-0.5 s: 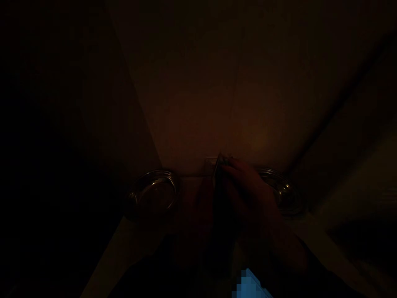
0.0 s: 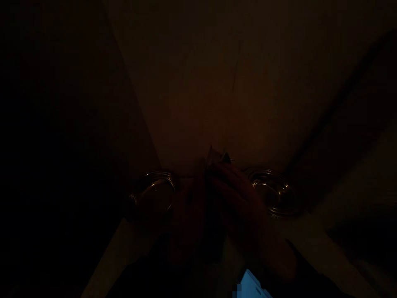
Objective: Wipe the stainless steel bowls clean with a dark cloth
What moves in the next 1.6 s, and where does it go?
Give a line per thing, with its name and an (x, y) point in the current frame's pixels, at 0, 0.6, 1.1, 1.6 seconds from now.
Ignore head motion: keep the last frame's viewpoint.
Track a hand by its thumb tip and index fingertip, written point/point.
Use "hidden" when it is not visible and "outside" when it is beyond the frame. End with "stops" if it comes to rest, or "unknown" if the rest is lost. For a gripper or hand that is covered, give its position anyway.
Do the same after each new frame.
dark cloth: (215, 217) (244, 195) (226, 181) (230, 184)
left hand: (206, 178)/(216, 188) (183, 167)/(191, 173) unknown
right hand: (215, 196)/(206, 179) (256, 166)/(251, 154) (228, 184)/(225, 165) (231, 183)/(223, 170)

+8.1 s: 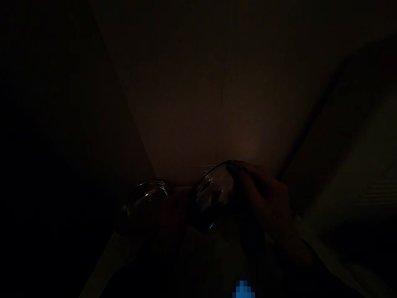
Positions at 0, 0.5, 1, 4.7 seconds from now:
stainless steel bowl: (215, 195) (214, 197) (215, 198) (205, 176)
dark cloth: (247, 211) (241, 202) (232, 191) (206, 218)
left hand: (190, 189)/(194, 200) (182, 185)/(190, 186) (182, 175)/(193, 174) (166, 190)/(168, 178)
right hand: (240, 173)/(232, 165) (238, 180)/(229, 168) (234, 185)/(222, 173) (212, 218)/(199, 209)

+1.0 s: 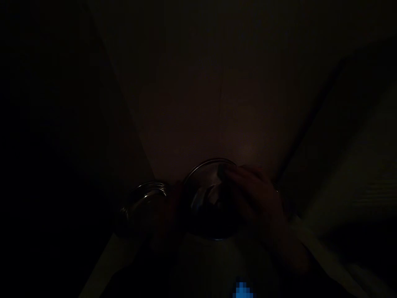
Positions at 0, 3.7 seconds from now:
stainless steel bowl: (214, 199) (204, 177)
dark cloth: (231, 192) (205, 220)
left hand: (181, 177)/(192, 176) (165, 191)/(167, 179)
right hand: (233, 186)/(221, 174) (210, 219)/(198, 210)

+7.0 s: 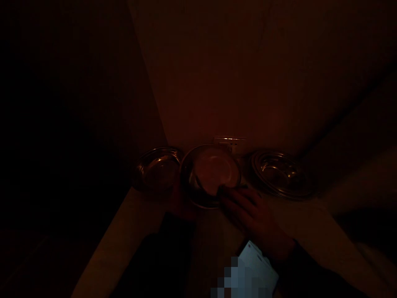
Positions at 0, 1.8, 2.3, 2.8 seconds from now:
stainless steel bowl: (211, 175) hidden (218, 181) (230, 180)
dark cloth: (228, 204) (230, 197) (255, 202) (267, 213)
right hand: (232, 209)/(222, 197) (238, 206)/(223, 194) (255, 182)/(258, 167) (271, 183)/(275, 162)

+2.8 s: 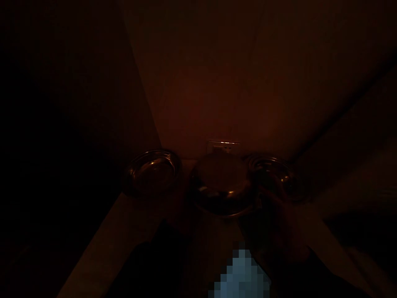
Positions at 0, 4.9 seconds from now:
dark cloth: (259, 219) (229, 201)
right hand: (263, 188)/(268, 167) (238, 208)/(226, 192)

